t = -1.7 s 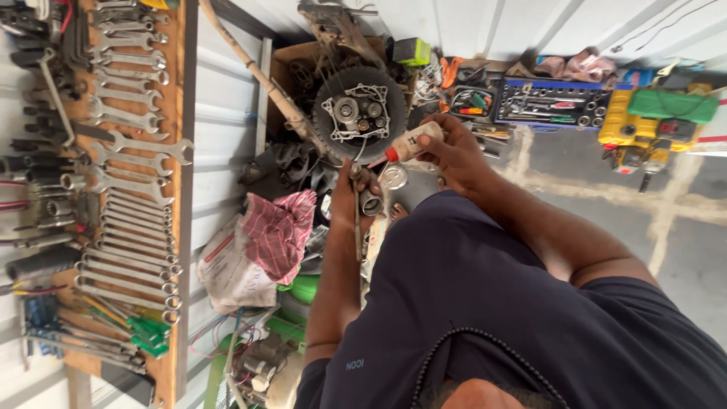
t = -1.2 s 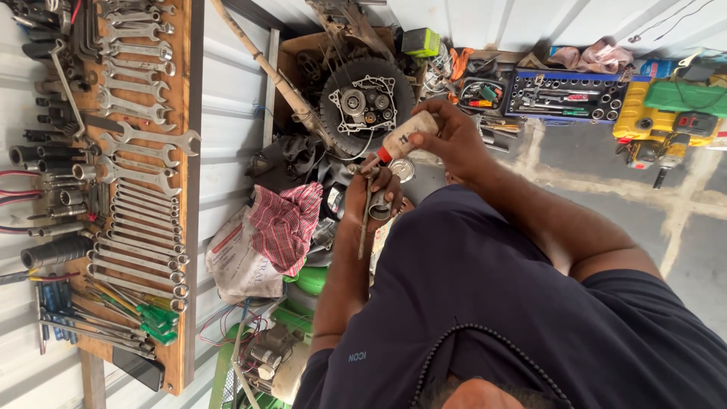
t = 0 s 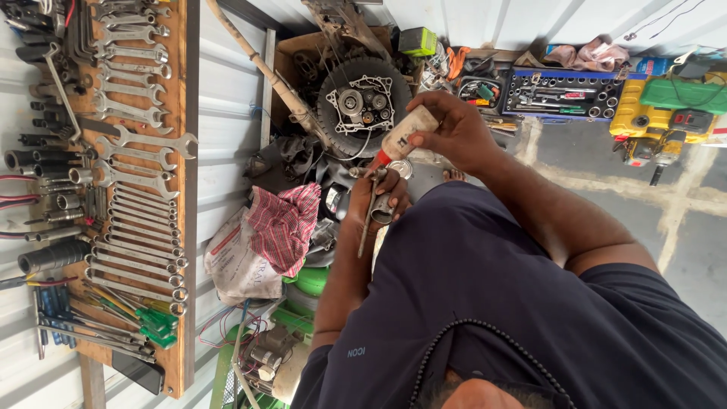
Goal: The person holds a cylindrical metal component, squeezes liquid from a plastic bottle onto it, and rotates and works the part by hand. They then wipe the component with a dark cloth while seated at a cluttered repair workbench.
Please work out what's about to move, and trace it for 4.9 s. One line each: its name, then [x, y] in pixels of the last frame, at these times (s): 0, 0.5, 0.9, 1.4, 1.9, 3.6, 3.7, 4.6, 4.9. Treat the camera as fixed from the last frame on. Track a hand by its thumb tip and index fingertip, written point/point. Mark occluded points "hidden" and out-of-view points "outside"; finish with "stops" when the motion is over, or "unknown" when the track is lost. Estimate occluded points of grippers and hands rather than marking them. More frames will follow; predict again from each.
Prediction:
cylindrical metal sleeve: [382, 210] [384, 211] [385, 210] [384, 210] [386, 207] hidden hidden [382, 161] [376, 161]
metal lever with pivot shaft: [373, 192] [374, 193] [376, 193] [374, 192] [376, 191] [353, 203] [359, 194] [336, 183] [322, 191]
left hand: [375, 159]/[393, 171] [376, 157]/[398, 161] [377, 157]/[402, 143] [373, 156]/[395, 158] [376, 152]/[385, 184] [323, 167]/[352, 174] [321, 163]/[350, 169] [307, 174]/[340, 185] [300, 185]/[319, 197]

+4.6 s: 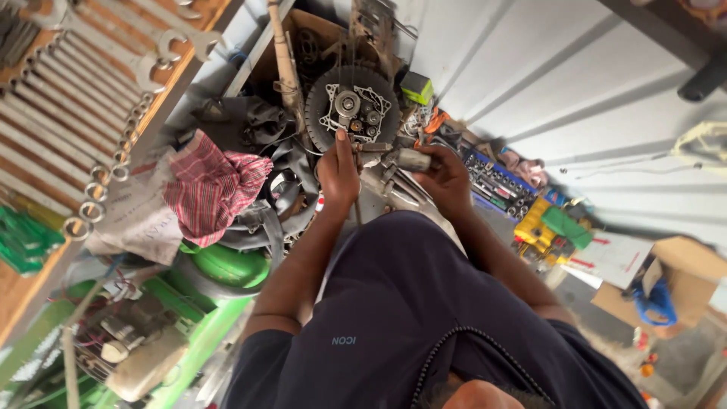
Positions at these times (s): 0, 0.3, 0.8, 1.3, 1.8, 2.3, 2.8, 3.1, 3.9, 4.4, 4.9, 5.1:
cylindrical metal sleeve: [412, 160] [409, 157] [381, 166] [375, 181] [379, 181] [381, 185] [374, 182] [379, 181] [388, 179] [405, 184] [426, 189] [427, 194]
metal lever with pivot shaft: [359, 157] [360, 153] [352, 159] [349, 168] [342, 165] [343, 168] [341, 167] [345, 168] [362, 170] [388, 176] [416, 182] [418, 185]
left hand: [340, 132]/[358, 161] [349, 135]/[347, 158] [362, 143]/[334, 157] [355, 153]/[329, 164] [337, 145]/[323, 165] [338, 149]/[323, 167] [337, 148]/[321, 164] [345, 148]/[325, 165] [364, 155]/[339, 166] [394, 159]/[365, 169] [424, 165]/[392, 172] [425, 169]/[394, 177]
right hand: [415, 175]/[422, 149] [409, 175]/[419, 147] [385, 182]/[393, 155] [393, 169]/[372, 169] [373, 196]/[382, 171] [374, 195]/[380, 177] [386, 182]/[375, 171] [398, 177]/[367, 187] [410, 184]/[376, 183] [428, 187]/[395, 181] [448, 200]/[416, 185] [438, 207]/[424, 189]

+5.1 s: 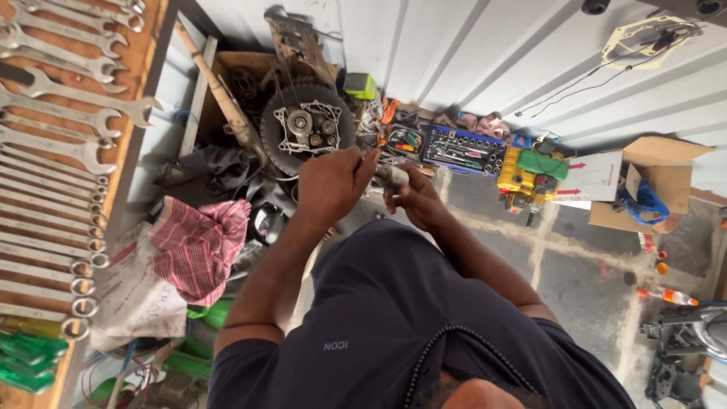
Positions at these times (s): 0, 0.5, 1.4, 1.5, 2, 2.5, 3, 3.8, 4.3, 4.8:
metal lever with pivot shaft: [376, 172] [382, 176] hidden hidden hidden hidden hidden hidden [384, 177] [390, 179]
left hand: [377, 155]/[352, 172] [379, 158]/[357, 176] [389, 160]/[360, 176] [389, 162]/[360, 177] [393, 165]/[361, 178] [394, 168]/[366, 181] stops
right hand: [407, 184]/[389, 173] [417, 176]/[389, 173] [409, 177]/[381, 176] [404, 183]/[382, 170] [405, 176]/[386, 174] [411, 179]/[387, 189] [415, 175]/[383, 185] [411, 183]/[381, 183] stops

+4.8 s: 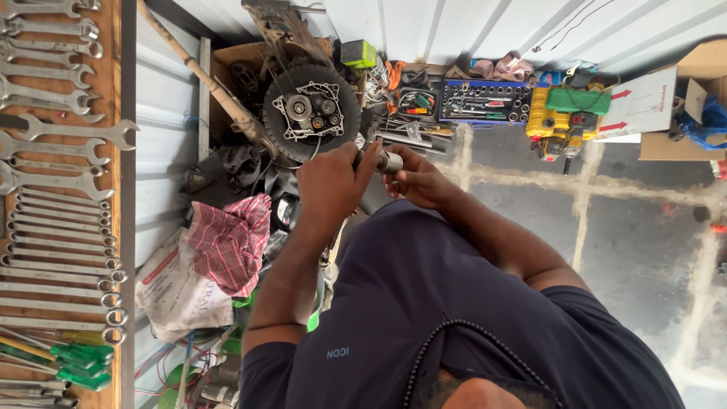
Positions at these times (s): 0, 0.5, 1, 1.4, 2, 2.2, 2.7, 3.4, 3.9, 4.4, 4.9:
right hand: [406, 170]/[383, 154] [411, 158]/[380, 160] [410, 162]/[381, 165] [410, 163]/[380, 158] [402, 172]/[386, 163] [410, 165]/[380, 160] [399, 178]/[387, 157] [400, 174]/[387, 160] [409, 160]/[382, 166] [401, 181]/[385, 162] [396, 185]/[388, 162]

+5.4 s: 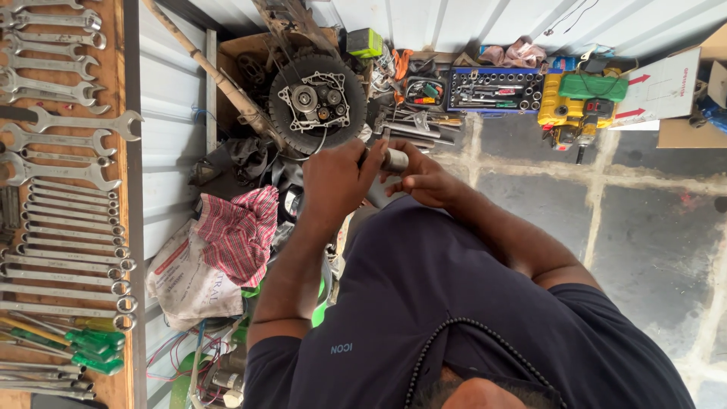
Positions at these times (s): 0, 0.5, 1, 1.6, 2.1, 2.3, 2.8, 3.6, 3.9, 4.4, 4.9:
cylindrical metal sleeve: [394, 160] [393, 161] [394, 162] [393, 163] [394, 164] [395, 164] [385, 165] [315, 180] [298, 182] [292, 191] [297, 190]
metal lever with pivot shaft: [381, 158] [381, 159] [382, 159] [383, 160] [387, 160] [385, 162] [373, 162] [289, 178] [264, 184] [259, 191] [256, 188]
left hand: [384, 145]/[360, 166] [384, 146]/[359, 164] [384, 147]/[358, 164] [389, 150]/[362, 165] [390, 150]/[362, 166] [389, 150]/[360, 167] [376, 152]/[347, 170] [287, 166]/[266, 190] [261, 171]/[243, 191] [250, 175]/[234, 197] [239, 174]/[236, 195]
right hand: [408, 169]/[386, 151] [407, 162]/[385, 148] [404, 168]/[384, 151] [411, 157]/[381, 158] [411, 149]/[382, 171] [409, 172]/[383, 153] [404, 175]/[375, 159] [323, 196]/[310, 168] [311, 178]/[301, 185] [294, 213]/[286, 180] [303, 204]/[293, 192]

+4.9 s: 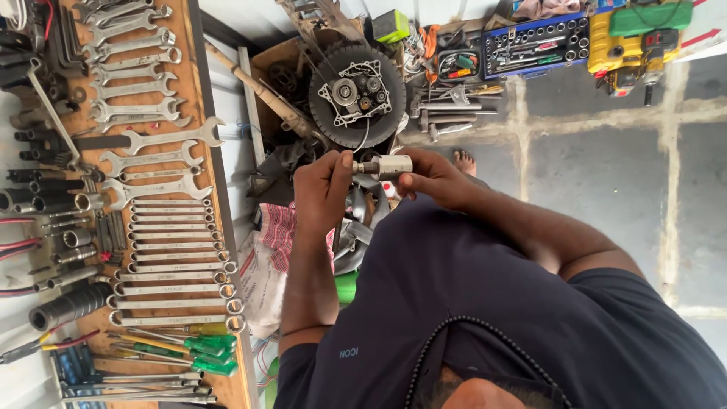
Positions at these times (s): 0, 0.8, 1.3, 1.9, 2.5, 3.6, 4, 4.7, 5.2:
left hand: [348, 154]/[342, 177] [356, 155]/[340, 179] [363, 157]/[342, 179] [362, 157]/[342, 178] [363, 158]/[342, 180] [365, 158]/[343, 179] [367, 158]/[344, 178] [356, 159]/[340, 179] [351, 158]/[342, 179]
right hand: [405, 178]/[388, 170] [419, 154]/[390, 172] [411, 150]/[390, 180] [405, 171]/[389, 153] [411, 154]/[385, 162] [406, 174]/[391, 154] [405, 157]/[389, 153] [403, 172]/[396, 159] [404, 183]/[393, 156]

